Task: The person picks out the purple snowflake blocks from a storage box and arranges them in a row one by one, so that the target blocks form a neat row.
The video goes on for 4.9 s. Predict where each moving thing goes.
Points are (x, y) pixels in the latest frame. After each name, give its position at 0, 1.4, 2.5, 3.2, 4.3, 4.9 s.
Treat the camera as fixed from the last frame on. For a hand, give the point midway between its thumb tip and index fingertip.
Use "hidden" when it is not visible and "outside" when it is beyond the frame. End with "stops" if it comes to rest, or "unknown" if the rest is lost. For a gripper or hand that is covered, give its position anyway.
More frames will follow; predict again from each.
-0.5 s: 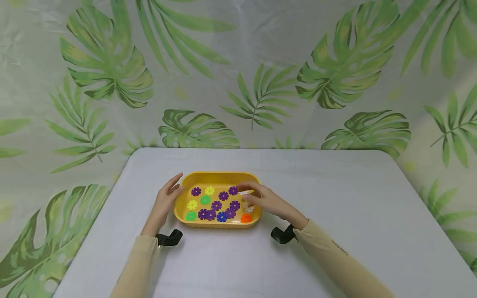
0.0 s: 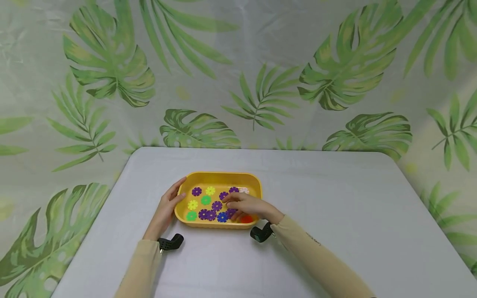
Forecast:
purple snowflake block: (231, 213) (270, 190) hidden (275, 197) stops
purple snowflake block: (211, 215) (211, 215) (211, 215) (211, 217) (252, 193) (289, 197)
right hand: (228, 204) (273, 186) (257, 183) (211, 210) (255, 189) (294, 193)

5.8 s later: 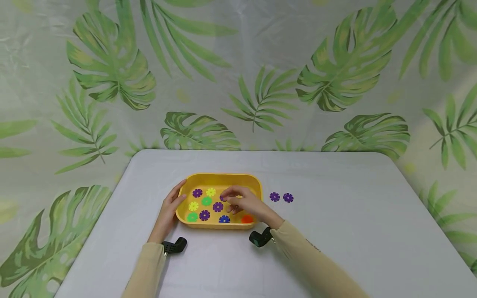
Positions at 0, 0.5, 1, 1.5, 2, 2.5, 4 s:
purple snowflake block: (204, 215) (204, 215) (206, 213) (216, 204) (266, 190) (301, 197) (302, 199)
right hand: (228, 197) (206, 209) (207, 213) (220, 200) (269, 186) (306, 191) (220, 201)

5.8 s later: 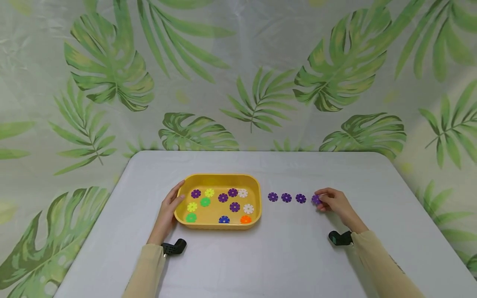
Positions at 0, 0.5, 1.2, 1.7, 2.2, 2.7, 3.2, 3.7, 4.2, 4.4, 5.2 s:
purple snowflake block: (235, 207) (235, 207) (235, 207) (235, 207) (234, 208) (236, 202) (291, 194) (328, 202) stops
right hand: (320, 195) (317, 193) (244, 191) (233, 200) (235, 206) (239, 198) (294, 188) (331, 196) (325, 193) (303, 187) (228, 186)

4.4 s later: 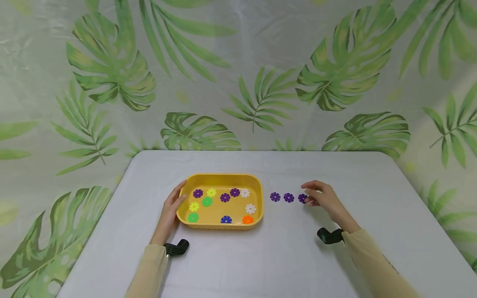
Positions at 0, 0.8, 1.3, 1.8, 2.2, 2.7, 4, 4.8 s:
purple snowflake block: (225, 197) (225, 197) (225, 197) (225, 196) (251, 187) (316, 193) (345, 203) (345, 203)
right hand: (306, 187) (230, 186) (225, 191) (228, 192) (253, 182) (318, 187) (282, 176) (234, 187)

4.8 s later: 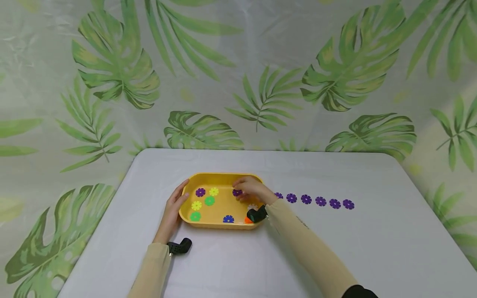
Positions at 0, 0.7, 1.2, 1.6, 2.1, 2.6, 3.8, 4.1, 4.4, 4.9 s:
purple snowflake block: (237, 192) (233, 198) (234, 194) (258, 184) (325, 190) (362, 204) stops
right hand: (237, 187) (232, 192) (234, 193) (259, 181) (326, 185) (363, 198) (265, 177) (229, 181) (208, 186) (200, 188)

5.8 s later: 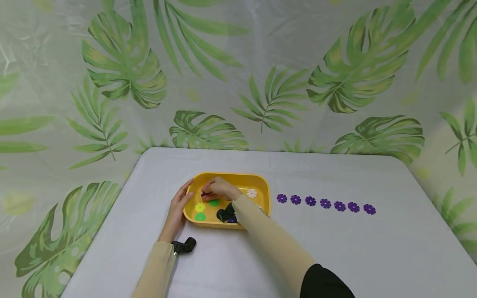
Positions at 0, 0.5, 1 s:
purple snowflake block: (205, 194) (229, 186) (285, 178)
right hand: (207, 191) (229, 180) (287, 174)

